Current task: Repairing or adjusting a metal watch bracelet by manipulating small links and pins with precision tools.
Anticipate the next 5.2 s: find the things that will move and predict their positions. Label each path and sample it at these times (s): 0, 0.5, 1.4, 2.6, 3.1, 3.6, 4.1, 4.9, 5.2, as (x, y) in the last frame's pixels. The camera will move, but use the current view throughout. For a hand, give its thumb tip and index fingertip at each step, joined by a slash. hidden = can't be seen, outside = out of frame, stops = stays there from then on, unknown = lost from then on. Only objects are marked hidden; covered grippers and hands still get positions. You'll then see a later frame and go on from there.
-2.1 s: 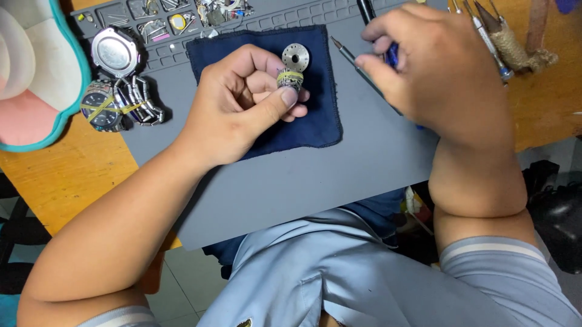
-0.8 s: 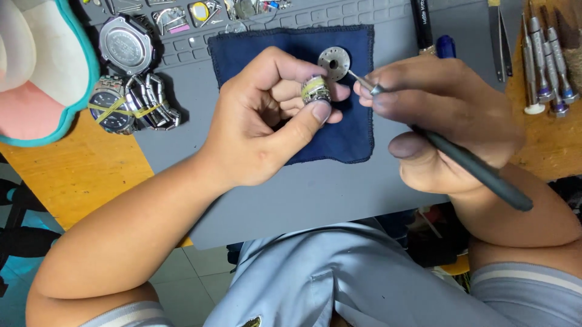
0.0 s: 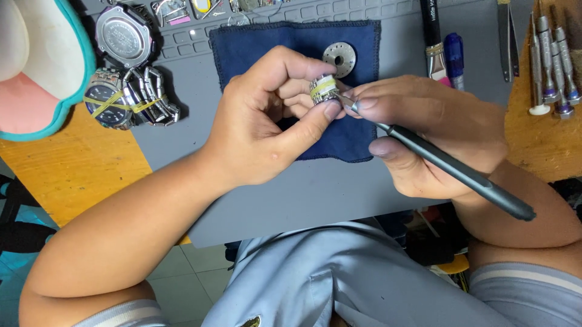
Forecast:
coiled metal watch bracelet with yellow rubber band: (324, 89) (320, 85) (314, 91) (325, 99) (325, 95) (326, 95) (326, 96) (322, 100) (325, 101)
dark grey pen-style precision screwdriver: (435, 155) (402, 160) (379, 170) (468, 146) (444, 159) (434, 166) (424, 173) (399, 182) (406, 179)
left hand: (333, 113)/(328, 75) (332, 101)/(326, 75) (327, 105)/(312, 94) (324, 119)/(343, 82) (330, 116)/(337, 76) (332, 115)/(333, 78) (334, 112)/(331, 75) (336, 119)/(325, 91) (335, 122)/(327, 89)
right hand: (375, 141)/(366, 110) (359, 133)/(348, 109) (348, 140)/(339, 114) (407, 136)/(390, 103) (388, 148)/(375, 113) (380, 147)/(372, 116) (380, 151)/(369, 126) (360, 151)/(354, 131) (366, 152)/(354, 133)

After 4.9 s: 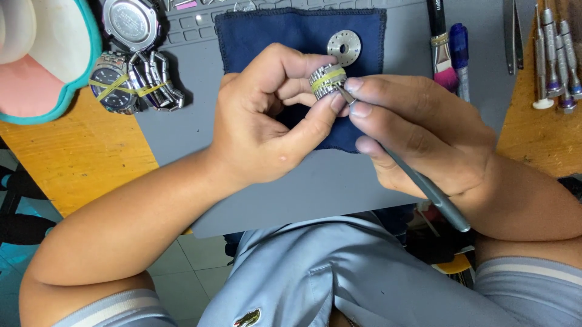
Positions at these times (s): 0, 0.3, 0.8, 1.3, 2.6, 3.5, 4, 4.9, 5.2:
coiled metal watch bracelet with yellow rubber band: (327, 81) (330, 82) (329, 83) (327, 85) (319, 83) (319, 82) (320, 83) (321, 91) (323, 96)
dark grey pen-style precision screwdriver: (403, 164) (411, 161) (406, 163) (410, 160) (393, 163) (393, 165) (401, 159) (459, 112) (454, 57)
left hand: (341, 101)/(330, 72) (340, 104)/(333, 70) (337, 106)/(333, 73) (335, 108)/(331, 75) (312, 88)/(320, 79) (317, 80)/(317, 73) (317, 76)/(316, 76) (320, 82)/(318, 90) (323, 89)/(324, 92)
right hand: (364, 135)/(359, 113) (370, 135)/(360, 113) (369, 134)/(360, 113) (369, 135)/(363, 114) (350, 133)/(345, 116) (358, 128)/(345, 115) (362, 129)/(351, 114) (378, 104)/(358, 87) (386, 78)/(361, 75)

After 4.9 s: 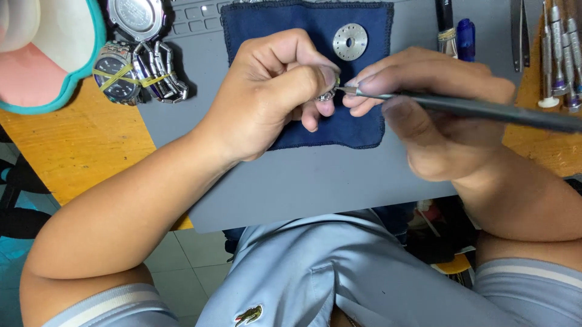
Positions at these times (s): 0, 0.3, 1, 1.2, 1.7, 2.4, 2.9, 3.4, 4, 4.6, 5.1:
coiled metal watch bracelet with yellow rubber band: (328, 86) (330, 91) (335, 95) (332, 90) (331, 88) (328, 78) (328, 76) (331, 80) (334, 87) (341, 87) (345, 95)
dark grey pen-style precision screwdriver: (468, 107) (464, 53) (468, 48) (476, 100) (447, 144) (391, 156) (369, 161) (370, 166) (374, 175) (382, 171) (427, 101)
left hand: (328, 77)/(326, 85) (330, 84)/(331, 88) (337, 85)/(340, 88) (334, 75)/(329, 86) (334, 72)/(329, 83) (329, 60)/(318, 73) (324, 59)/(312, 72) (324, 65)/(311, 80) (324, 71)/(316, 82) (330, 77)/(325, 82) (337, 83)/(334, 88)
right hand: (387, 99)/(367, 82) (395, 74)/(369, 71) (421, 64)/(390, 62) (403, 101)/(386, 88) (379, 121)/(369, 102) (359, 109)/(347, 99) (342, 110)/(339, 98) (346, 125)/(342, 102) (350, 132)/(346, 111) (363, 125)/(355, 104) (391, 85)/(390, 66)

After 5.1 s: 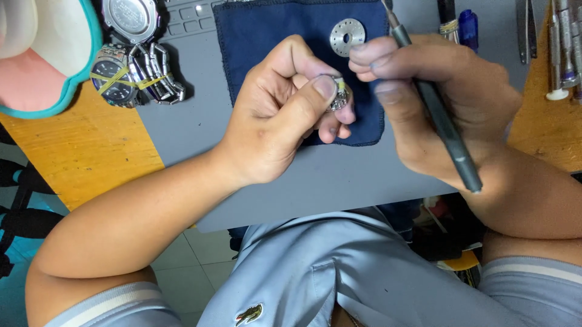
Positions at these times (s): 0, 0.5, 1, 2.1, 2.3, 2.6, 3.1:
coiled metal watch bracelet with yellow rubber band: (338, 94) (350, 97) (331, 76) (361, 88) (366, 100) (370, 104) (419, 44)
dark grey pen-style precision screwdriver: (430, 95) (425, 99) (417, 77) (431, 38) stops
left hand: (329, 82)/(328, 87) (335, 93)/(349, 86) (314, 49)/(355, 51) (314, 76)/(359, 97) (339, 114)/(365, 98) (349, 115)/(360, 109) (312, 105)/(305, 110)
right hand: (385, 82)/(384, 62) (377, 93)/(398, 68) (384, 52)/(387, 43) (367, 97)/(370, 66) (371, 103)/(363, 78) (349, 117)/(365, 89) (402, 58)/(427, 34)

